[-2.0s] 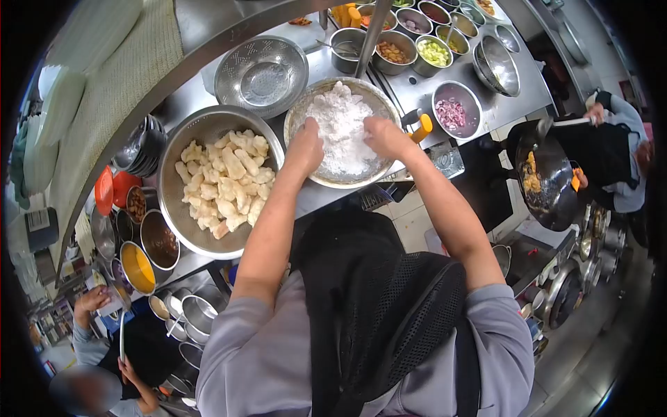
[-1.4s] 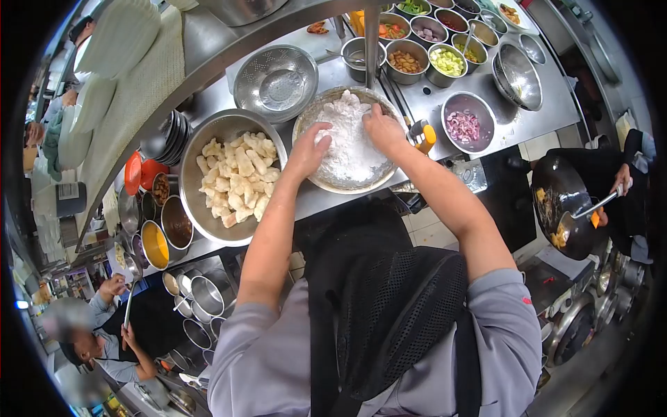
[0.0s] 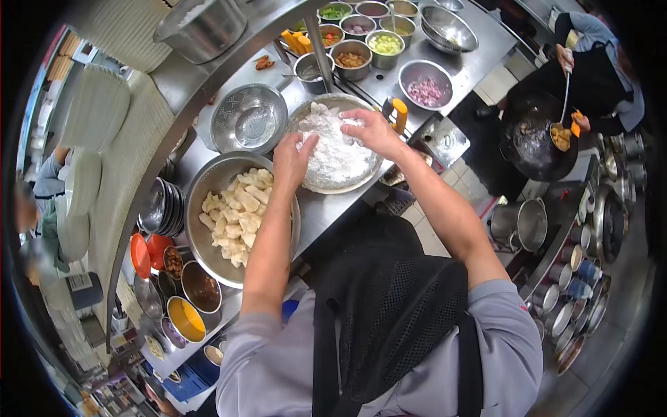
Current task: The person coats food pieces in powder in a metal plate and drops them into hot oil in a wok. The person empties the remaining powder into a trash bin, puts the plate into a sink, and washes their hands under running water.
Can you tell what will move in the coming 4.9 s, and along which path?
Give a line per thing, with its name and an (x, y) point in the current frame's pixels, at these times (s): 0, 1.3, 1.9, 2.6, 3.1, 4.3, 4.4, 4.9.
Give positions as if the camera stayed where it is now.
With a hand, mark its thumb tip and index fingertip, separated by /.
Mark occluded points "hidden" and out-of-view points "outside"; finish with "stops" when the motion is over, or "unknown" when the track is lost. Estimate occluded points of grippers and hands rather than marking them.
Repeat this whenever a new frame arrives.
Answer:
handful of powder-coated food pieces: (305, 139) (508, 412) hidden hidden hidden hidden hidden hidden
handful of powder-coated food pieces: (352, 124) outside hidden hidden hidden hidden hidden hidden
left hand: (314, 138)/(303, 140) (506, 416)/(511, 410) (519, 397)/(526, 399) (347, 143)/(323, 128) (326, 132)/(305, 109) (305, 143)/(303, 133) (308, 143)/(306, 132) (318, 139)/(306, 139)
right hand: (343, 127)/(344, 116) outside outside (493, 289)/(496, 277) (332, 137)/(333, 105) (344, 120)/(342, 112) (339, 119)/(333, 111) (335, 116)/(331, 110)

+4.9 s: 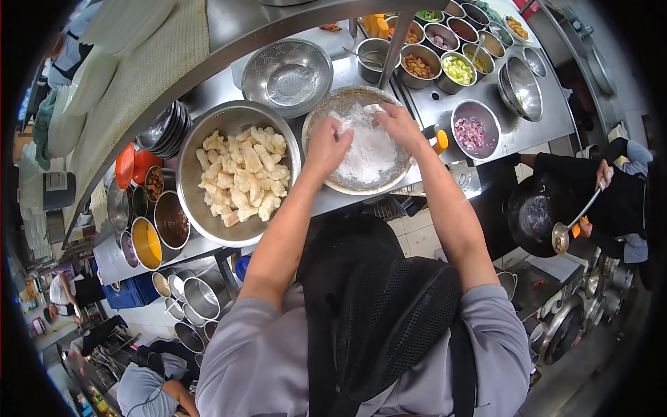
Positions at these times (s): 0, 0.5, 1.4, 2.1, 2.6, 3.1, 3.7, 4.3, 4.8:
handful of powder-coated food pieces: (343, 128) (327, 111) (337, 126) (473, 207) outside outside hidden hidden hidden
handful of powder-coated food pieces: hidden hidden (379, 147) (463, 302) outside outside hidden hidden hidden
left hand: (350, 132)/(338, 125) (329, 114)/(333, 100) (338, 131)/(346, 119) (471, 215)/(489, 201) outside outside outside (403, 207)/(411, 187) (340, 176)/(331, 145)
right hand: (377, 117)/(376, 107) (347, 146)/(352, 131) (374, 156)/(376, 148) (458, 304)/(464, 299) outside outside outside (452, 349)/(458, 343) (338, 151)/(339, 128)

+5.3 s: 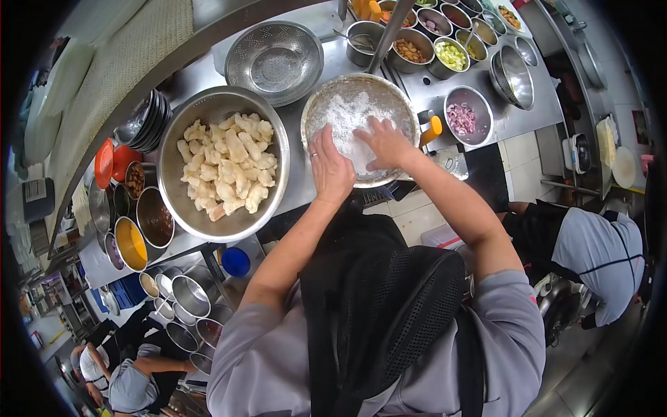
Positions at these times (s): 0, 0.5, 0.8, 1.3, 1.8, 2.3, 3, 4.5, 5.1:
round metal plate: (360, 129) (360, 129) (360, 129) (360, 129) (360, 129) (360, 129) (360, 129) (364, 133) (396, 153)
left hand: (341, 157)/(327, 126) (334, 161)/(322, 133) (336, 165)/(328, 139) (335, 166)/(329, 140) (333, 170)/(328, 143) (340, 164)/(344, 146) (342, 178)/(343, 164) (342, 172)/(338, 156) (350, 109)/(349, 84)
right hand: (375, 160)/(358, 133) (367, 132)/(359, 117) (355, 146)/(345, 136) (367, 158)/(363, 145) (369, 124)/(375, 118) (366, 143)/(365, 133) (380, 116)/(383, 111) (416, 149)/(436, 137) (435, 199)/(426, 192)

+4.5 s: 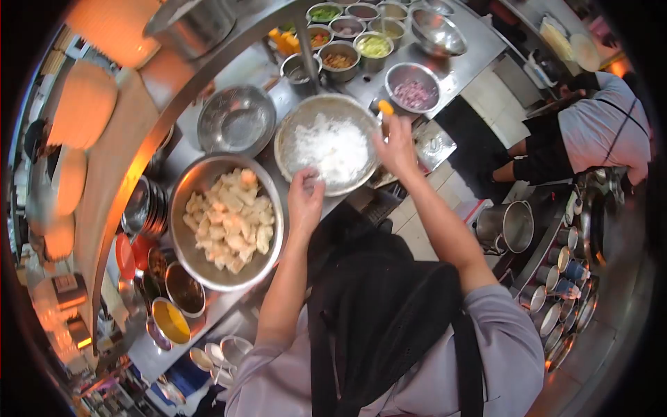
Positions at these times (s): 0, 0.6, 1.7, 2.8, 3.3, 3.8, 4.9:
round metal plate: (328, 144) (360, 148) (499, 26) outside (516, 1) (455, 26) (463, 23)
left hand: (322, 182)/(314, 172) (290, 122)/(280, 105) (375, 138)/(361, 132) (420, 186)/(418, 191) (446, 132)/(442, 130) (476, 116)/(472, 117) (492, 89)/(492, 94)
right hand: (375, 135)/(387, 117) (412, 167)/(403, 166) (507, 43)/(504, 42) (493, 15)/(490, 15) (521, 12)/(519, 12) (472, 32)/(472, 26) (482, 27)/(478, 17)

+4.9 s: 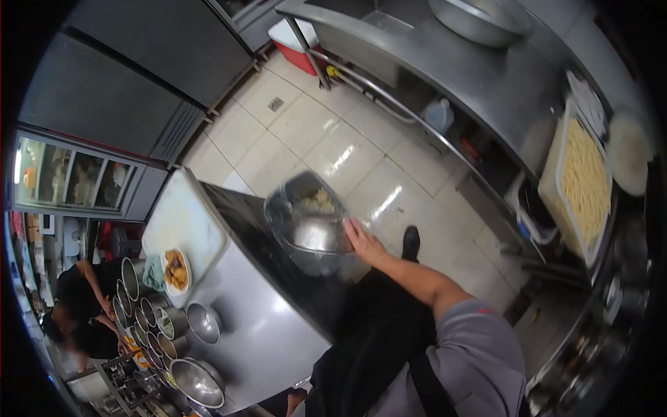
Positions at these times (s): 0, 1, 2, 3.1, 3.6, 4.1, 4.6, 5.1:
round metal plate: (320, 232) (398, 18) (394, 36) stops
left hand: (310, 388)/(309, 391) (294, 29)/(292, 29) outside outside outside outside outside (457, 63)/(455, 63)
right hand: (356, 239)/(346, 219) (397, 15)/(402, 19) outside outside outside outside (430, 21)/(428, 26) (406, 236)/(403, 236)

